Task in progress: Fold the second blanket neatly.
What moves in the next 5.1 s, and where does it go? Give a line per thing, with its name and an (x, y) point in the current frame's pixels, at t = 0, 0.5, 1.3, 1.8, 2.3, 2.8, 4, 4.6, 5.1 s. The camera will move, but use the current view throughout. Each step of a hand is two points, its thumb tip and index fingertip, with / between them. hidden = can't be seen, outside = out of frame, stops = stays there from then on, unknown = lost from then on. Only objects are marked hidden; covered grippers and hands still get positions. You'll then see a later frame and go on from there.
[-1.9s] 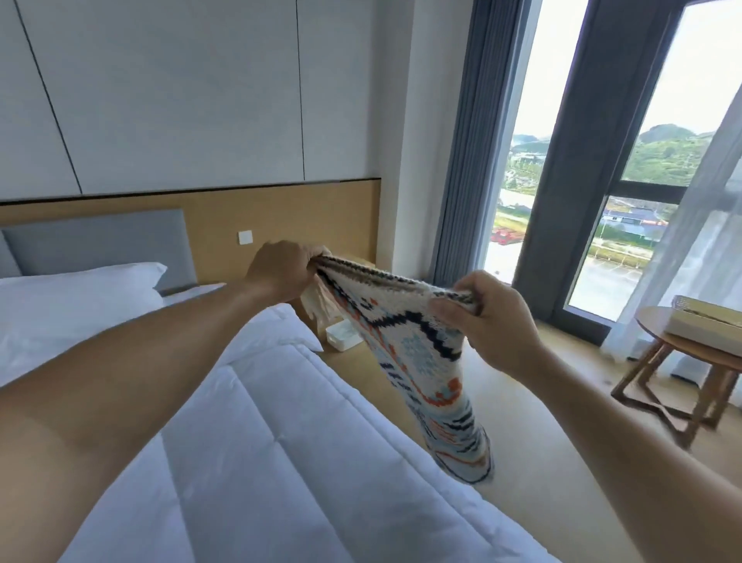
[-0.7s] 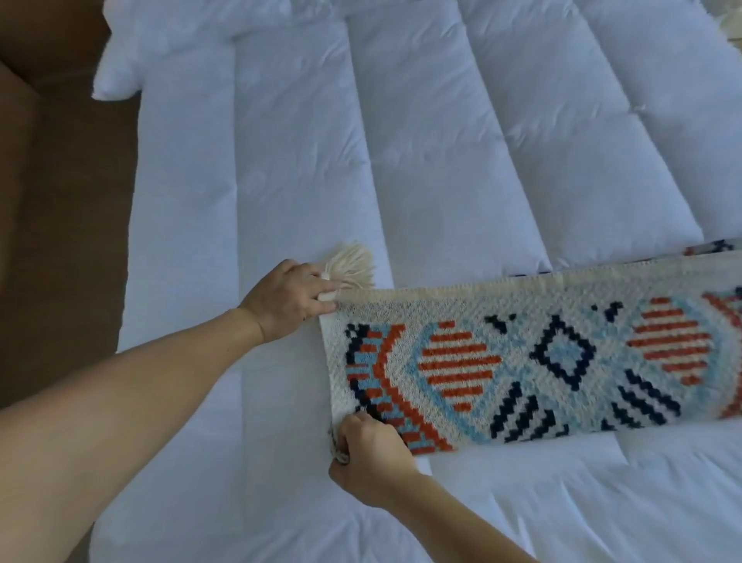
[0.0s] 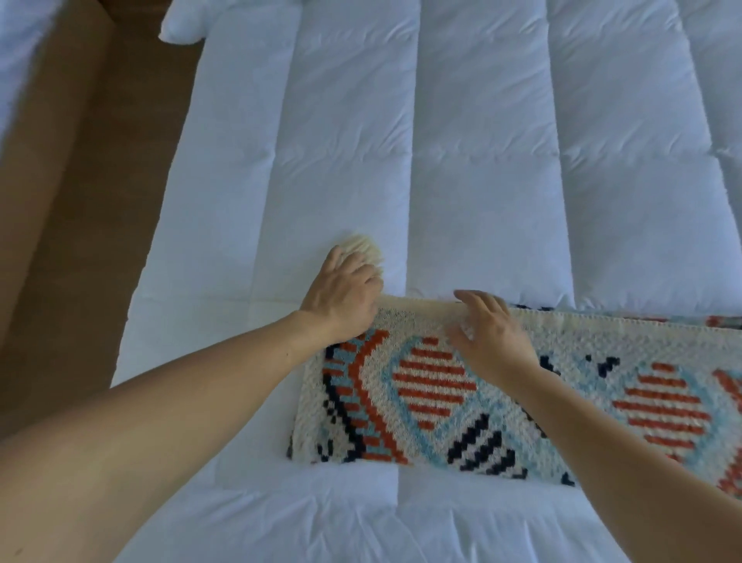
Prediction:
patterned knit blanket with tassels: (533, 397) (552, 400) (563, 385) (567, 391) (545, 388) (536, 391) (544, 399) (545, 393) (566, 394)
left hand: (371, 294)/(375, 287) (480, 309)/(450, 304) (498, 296)/(480, 304) (508, 337)/(494, 294) (467, 349)/(453, 305) (394, 371)/(372, 323) (430, 415)/(417, 351) (493, 366)/(457, 333) (645, 334)/(597, 297)
right hand: (448, 321)/(455, 289) (549, 322)/(553, 317) (580, 293)/(587, 293) (537, 357)/(535, 301) (507, 373)/(510, 325) (410, 401)/(420, 346) (472, 401)/(483, 345) (569, 397)/(560, 351) outside/(722, 308)

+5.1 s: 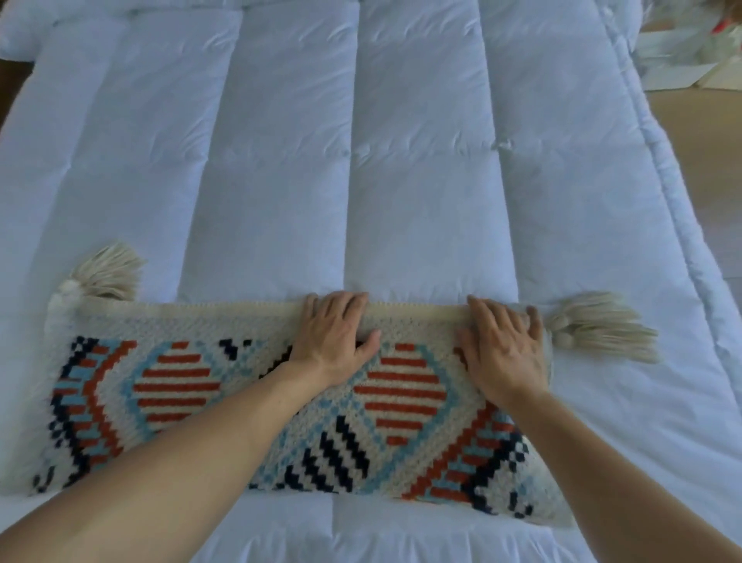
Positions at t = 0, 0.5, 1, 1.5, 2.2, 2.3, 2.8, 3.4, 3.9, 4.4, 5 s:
patterned knit blanket with tassels: (296, 397) (300, 396) (302, 398) (302, 395) (294, 392) (288, 393) (278, 395) (279, 398) (282, 399) (282, 408) (279, 410)
left hand: (380, 328)/(363, 294) (413, 342)/(418, 328) (427, 323)/(404, 337) (418, 314)/(403, 327) (389, 342)/(383, 300) (374, 347)/(368, 306) (374, 369)/(366, 316) (378, 455)/(378, 380) (486, 506)/(471, 421) (545, 462)/(481, 390) (480, 425)/(465, 395)
right hand: (463, 322)/(471, 298) (485, 343)/(497, 348) (504, 337)/(495, 330) (535, 310)/(536, 317) (402, 367)/(408, 316) (407, 365)/(419, 318) (424, 377)/(451, 330) (455, 432)/(485, 387) (515, 371)/(518, 379) (497, 374)/(503, 368) (472, 365)/(477, 367)

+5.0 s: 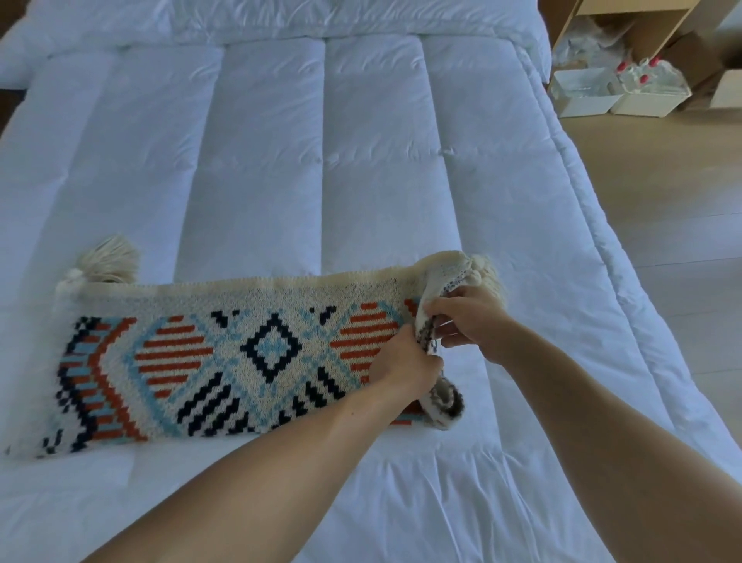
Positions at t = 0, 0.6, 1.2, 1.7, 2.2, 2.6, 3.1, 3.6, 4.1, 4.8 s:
patterned knit blanket with tassels: (272, 354) (264, 352) (175, 362) (109, 368) (118, 369) (130, 361) (166, 362) (158, 364) (159, 361) (153, 341)
left hand: (436, 355)/(424, 337) (403, 366)/(401, 346) (175, 365)/(170, 359) (34, 388)/(25, 389) (47, 395)/(44, 375) (107, 323)/(94, 283) (128, 328)/(111, 295) (133, 416)/(144, 353) (93, 349)/(66, 327) (78, 289)/(93, 301)
right hand: (426, 306)/(430, 309) (428, 269)/(431, 263) (183, 256)/(191, 258) (41, 290)/(48, 290) (22, 298)/(46, 303) (120, 319)/(151, 277) (165, 331)/(197, 290) (134, 416)/(164, 352) (176, 356)/(210, 310) (214, 328)/(260, 315)

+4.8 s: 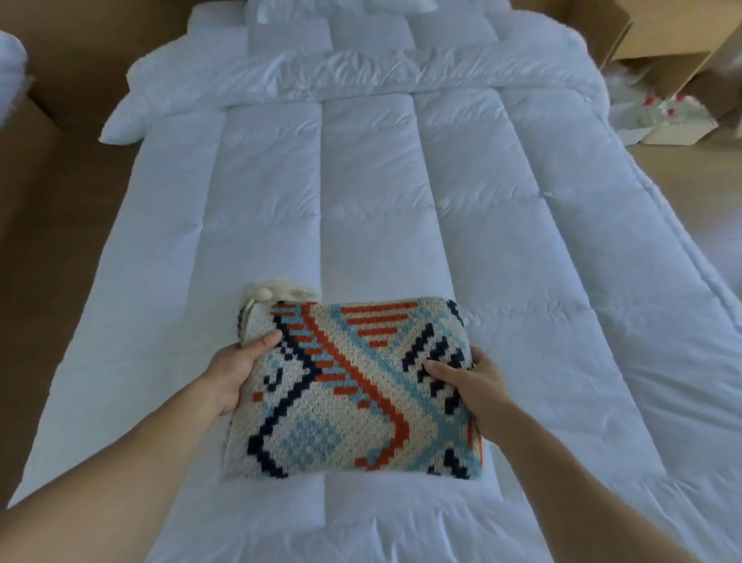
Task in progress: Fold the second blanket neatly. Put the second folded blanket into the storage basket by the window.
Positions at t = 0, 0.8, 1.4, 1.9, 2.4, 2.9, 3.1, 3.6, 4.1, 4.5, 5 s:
patterned knit blanket with tassels: (357, 385) outside hidden hidden hidden hidden hidden hidden hidden hidden outside
left hand: (289, 340)/(281, 349) outside unknown
right hand: (424, 373)/(446, 358) outside unknown

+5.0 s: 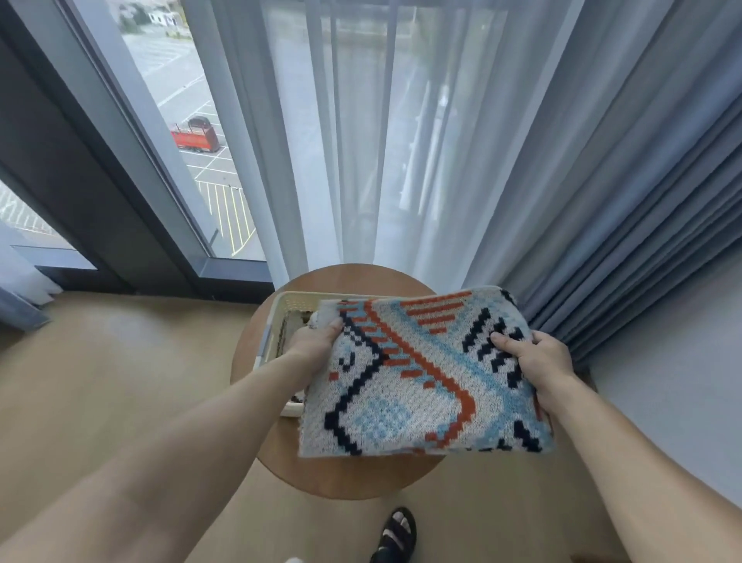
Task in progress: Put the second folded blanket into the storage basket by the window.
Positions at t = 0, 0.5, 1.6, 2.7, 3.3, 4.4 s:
patterned knit blanket with tassels: (423, 374) (359, 347) (350, 349) (348, 358) stops
left hand: (346, 315)/(334, 348) (302, 304)/(290, 323) (327, 326)/(314, 293) (328, 343)/(312, 309) (320, 405)/(339, 343) (330, 339)/(315, 305)
right hand: (490, 338)/(503, 339) (419, 318)/(436, 320) (370, 339)/(386, 309) (365, 350)/(383, 320) (356, 404)/(361, 345) (351, 349)/(361, 316)

